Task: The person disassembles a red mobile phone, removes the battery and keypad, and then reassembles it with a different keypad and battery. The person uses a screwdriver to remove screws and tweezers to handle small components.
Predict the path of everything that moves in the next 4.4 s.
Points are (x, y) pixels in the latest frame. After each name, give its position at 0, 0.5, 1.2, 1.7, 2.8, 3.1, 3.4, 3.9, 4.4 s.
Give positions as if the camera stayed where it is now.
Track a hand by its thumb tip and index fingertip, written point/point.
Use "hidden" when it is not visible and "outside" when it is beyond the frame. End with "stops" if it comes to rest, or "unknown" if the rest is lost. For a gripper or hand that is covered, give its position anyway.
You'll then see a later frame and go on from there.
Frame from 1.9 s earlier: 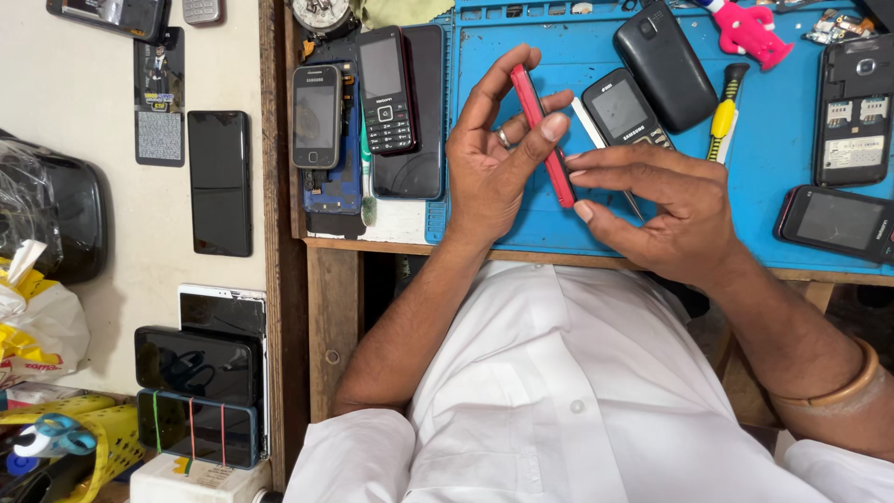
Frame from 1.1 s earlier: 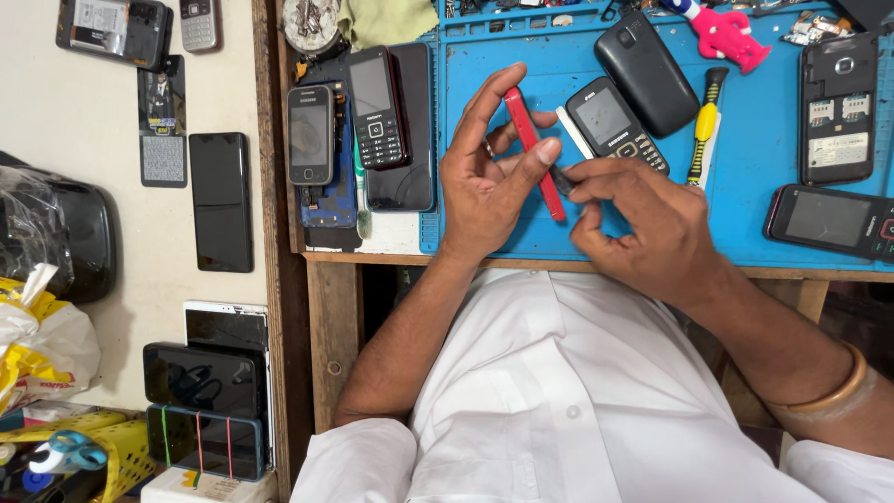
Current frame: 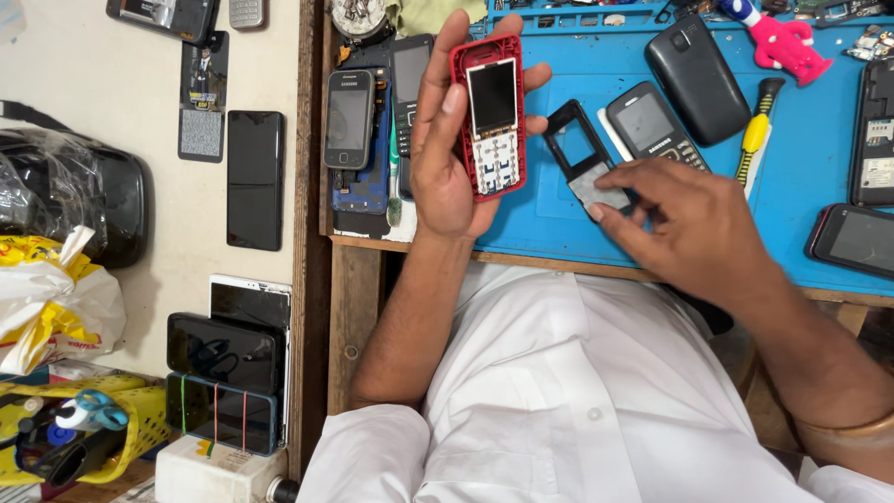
red phone body: (492, 119) (641, 166) (558, 139) (572, 147) (620, 179) (605, 172) (607, 170) (631, 186) (630, 183)
black phone front cover: (587, 158) (585, 126) stops
left hand: (460, 94)/(462, 31) (663, 198)/(664, 110) (514, 97)/(585, 80) (523, 102)/(598, 96) (582, 127)/(645, 116) (566, 120)/(621, 96) (566, 116)/(614, 90) (612, 147)/(644, 118) (613, 141)/(648, 113)
right hand: (600, 217)/(606, 190) (709, 143)/(615, 126) (639, 187)/(638, 113) (628, 207)/(617, 157) (633, 169)/(660, 130) (685, 139)/(703, 106) (672, 143)/(685, 119) (640, 160)/(655, 140) (657, 157)/(667, 154)

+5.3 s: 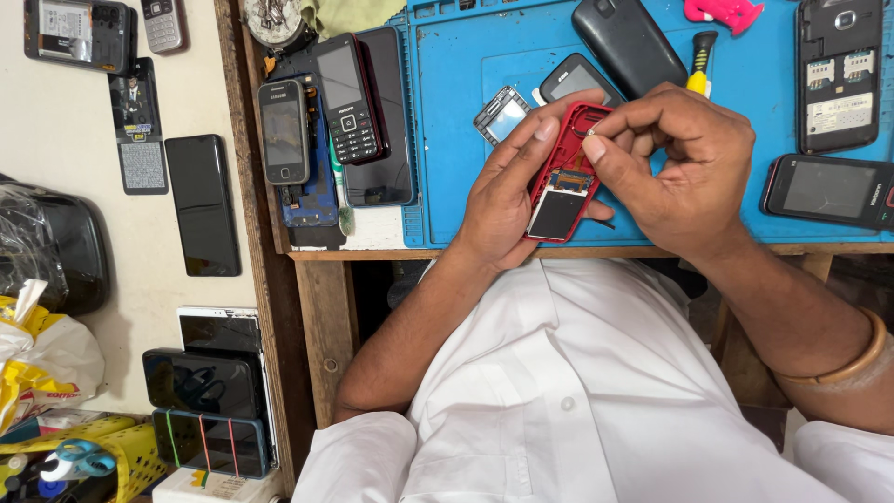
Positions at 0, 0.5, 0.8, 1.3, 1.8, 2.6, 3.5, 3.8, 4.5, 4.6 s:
red phone body: (571, 172) (559, 164) (558, 165) (565, 163) (581, 165) (554, 161) (406, 111) (405, 112) (468, 129) (483, 137)
black phone front cover: (506, 120) (506, 120) (506, 120) (506, 120) (506, 120) (506, 120) (503, 154) (498, 154) (531, 99) (528, 89)
rubber keypad with grey backing: hidden hidden hidden hidden hidden hidden (533, 175) (538, 165) (569, 141) (555, 132)
left hand: (544, 121)/(593, 105) (514, 110)/(577, 89) (512, 110)/(571, 85) (522, 117)/(572, 87) (572, 173)/(592, 123) (502, 119)/(587, 126) (331, 94)/(402, 47) (340, 94)/(405, 52) (402, 98)/(459, 50) (418, 99)/(477, 50)
right hand: (594, 140)/(606, 137) (630, 109)/(634, 97) (646, 99)/(648, 87) (612, 116)/(612, 94) (620, 109)/(627, 93) (590, 143)/(592, 124) (527, 219)/(544, 155) (539, 192)/(544, 147) (547, 176)/(564, 124) (527, 205)/(550, 124)

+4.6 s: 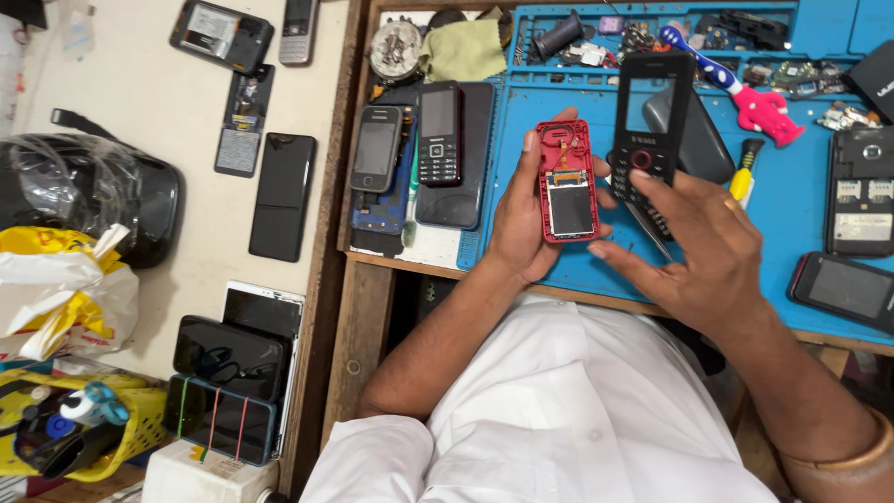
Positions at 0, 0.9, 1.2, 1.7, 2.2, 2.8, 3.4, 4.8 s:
red phone body: (567, 182) (607, 206) (626, 229) (619, 228) (612, 225) (622, 226) (647, 204) (605, 192)
black phone front cover: (648, 142) (702, 123) (741, 95) (700, 113) (680, 121) (666, 126) (704, 111) (708, 103)
rubber keypad with grey backing: (641, 187) (688, 176) (725, 141) (699, 151) (683, 162) (673, 160) (709, 146) (718, 141)
left hand: (524, 138)/(577, 112) (597, 167)/(632, 141) (630, 199)/(663, 171) (589, 175)/(644, 205) (587, 175)/(645, 207) (610, 179)/(649, 188) (635, 211)/(649, 165) (590, 163)/(605, 169)
right hand: (599, 244)/(641, 179) (652, 205)/(701, 152) (695, 175)/(740, 126) (645, 212)/(712, 130) (666, 211)/(701, 144) (647, 217)/(682, 140) (690, 182)/(722, 130) (717, 174)/(730, 130)

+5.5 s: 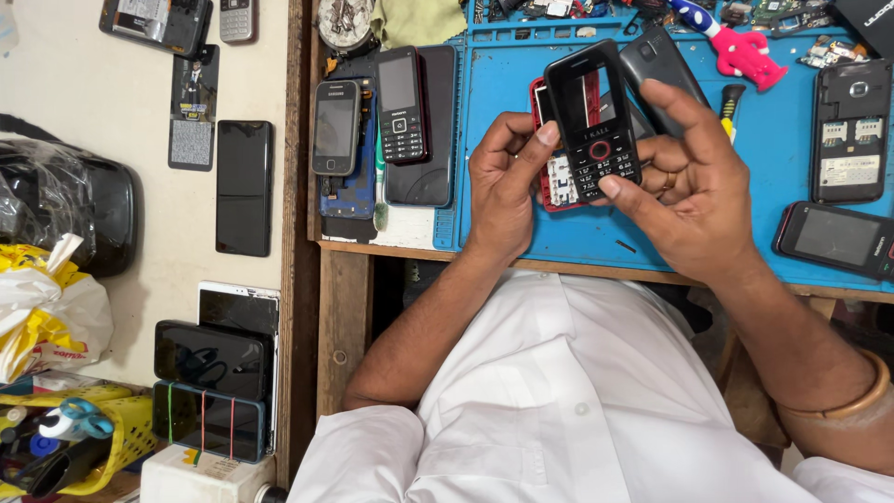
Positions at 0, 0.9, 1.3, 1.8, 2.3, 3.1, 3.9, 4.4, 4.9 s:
red phone body: (552, 156) (555, 137) (567, 140) (589, 221) (603, 205) (574, 161) (553, 152) (549, 144) (537, 157)
black phone front cover: (592, 126) (601, 121) (666, 120) (783, 123) (675, 148) (638, 219) (609, 186) (636, 161) (656, 138)
rubber keypad with grey backing: (605, 166) (613, 158) (706, 131) (672, 151) (633, 173) (637, 170) (605, 145) (637, 120) (675, 106)
left hand: (548, 132)/(553, 133) (545, 125)/(551, 115) (537, 128)/(551, 120) (563, 189)/(616, 168) (569, 173)/(622, 153) (549, 132)/(578, 129) (533, 129)/(548, 125) (532, 125)/(545, 120) (531, 142)/(518, 102)
right hand: (618, 186)/(651, 96) (635, 157)/(641, 99) (721, 117)/(739, 79) (860, 66)/(885, 41) (636, 195)/(650, 188) (614, 187)/(613, 173) (600, 252)/(580, 159) (654, 153)/(650, 124) (689, 131)/(704, 101)

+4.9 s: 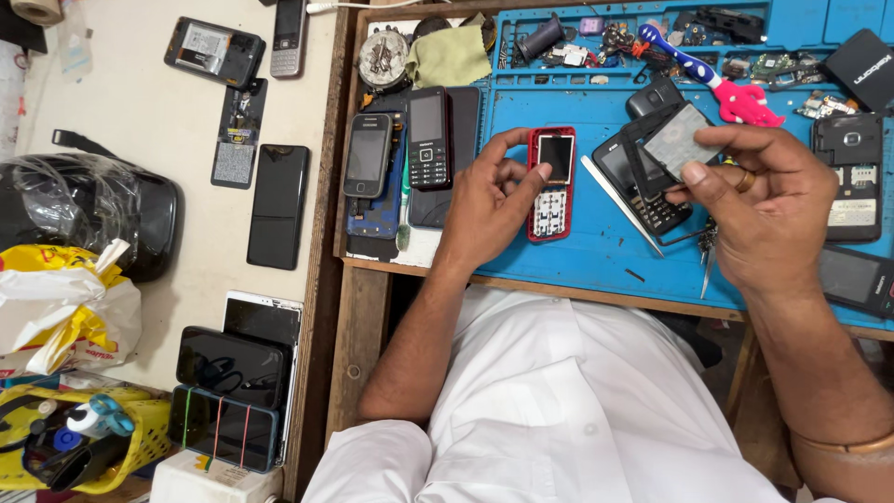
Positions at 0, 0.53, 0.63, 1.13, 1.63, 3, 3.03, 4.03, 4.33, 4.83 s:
red phone body: (552, 184) (554, 186) (554, 188) (553, 189) (554, 187) (549, 167) stops
black phone front cover: (662, 170) (663, 171) (660, 173) (662, 176) (664, 175) (610, 158) (608, 158) (609, 155) (590, 203) (585, 228)
rubber keypad with grey backing: (680, 142) (675, 143) (672, 146) (673, 149) (672, 148) (712, 136) (707, 137) (638, 169) (631, 187) (628, 210)
left hand: (547, 170)/(535, 134) (569, 202)/(529, 132) (573, 196)/(537, 127) (553, 192)/(541, 128) (556, 181)/(561, 140) (551, 156)/(560, 153) (548, 154)/(557, 153) (562, 165)/(570, 147) (595, 204)/(598, 189) (585, 225)/(587, 194)
right hand: (693, 165)/(706, 140) (689, 170)/(706, 138) (685, 170)/(700, 136) (685, 169)/(696, 137) (680, 170)/(695, 138) (724, 157)/(756, 136) (722, 157)/(755, 135) (660, 182)/(676, 154) (658, 207)/(670, 183) (649, 221)/(671, 207)

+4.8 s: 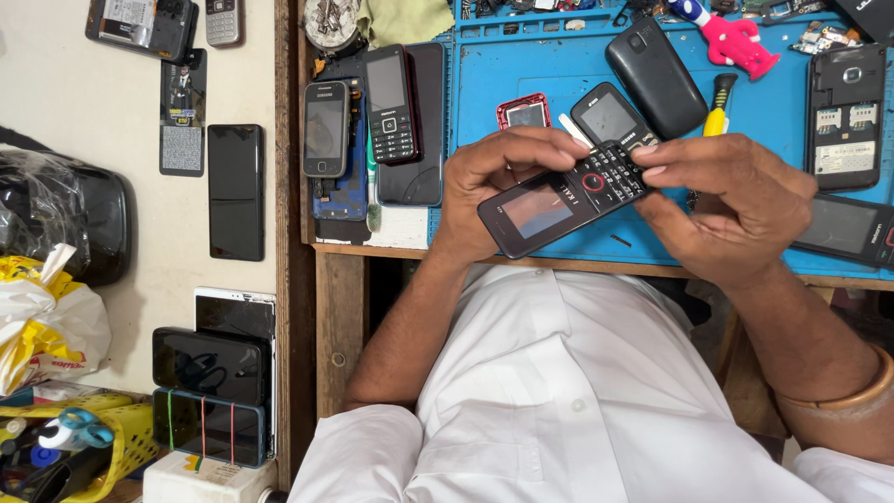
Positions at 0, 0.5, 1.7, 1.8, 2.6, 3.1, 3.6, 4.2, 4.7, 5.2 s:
black phone front cover: (564, 200) (582, 112) (608, 128) (607, 128) (595, 100) (591, 108) (584, 104) (572, 118) (592, 130) (600, 142)
rubber keypad with grey backing: (609, 177) (604, 158) (600, 176) (598, 175) (589, 146) (586, 152) (586, 148) (579, 161) (596, 174) (596, 184)
left hand: (564, 197)/(564, 163) (560, 159)/(560, 153) (577, 175)/(594, 158) (574, 165)/(594, 157) (569, 169)/(573, 123) (588, 184)/(586, 143) (587, 180)/(582, 156) (552, 150)/(567, 135) (572, 171)/(580, 154) (579, 176)/(584, 161)
right hand: (633, 187)/(656, 171) (625, 182)/(631, 140) (643, 156)/(633, 145) (635, 156)/(634, 148) (625, 173)/(619, 142) (621, 174)/(616, 149) (620, 178)/(618, 141) (609, 185)/(608, 151) (618, 168)/(618, 147) (620, 167)/(623, 145)

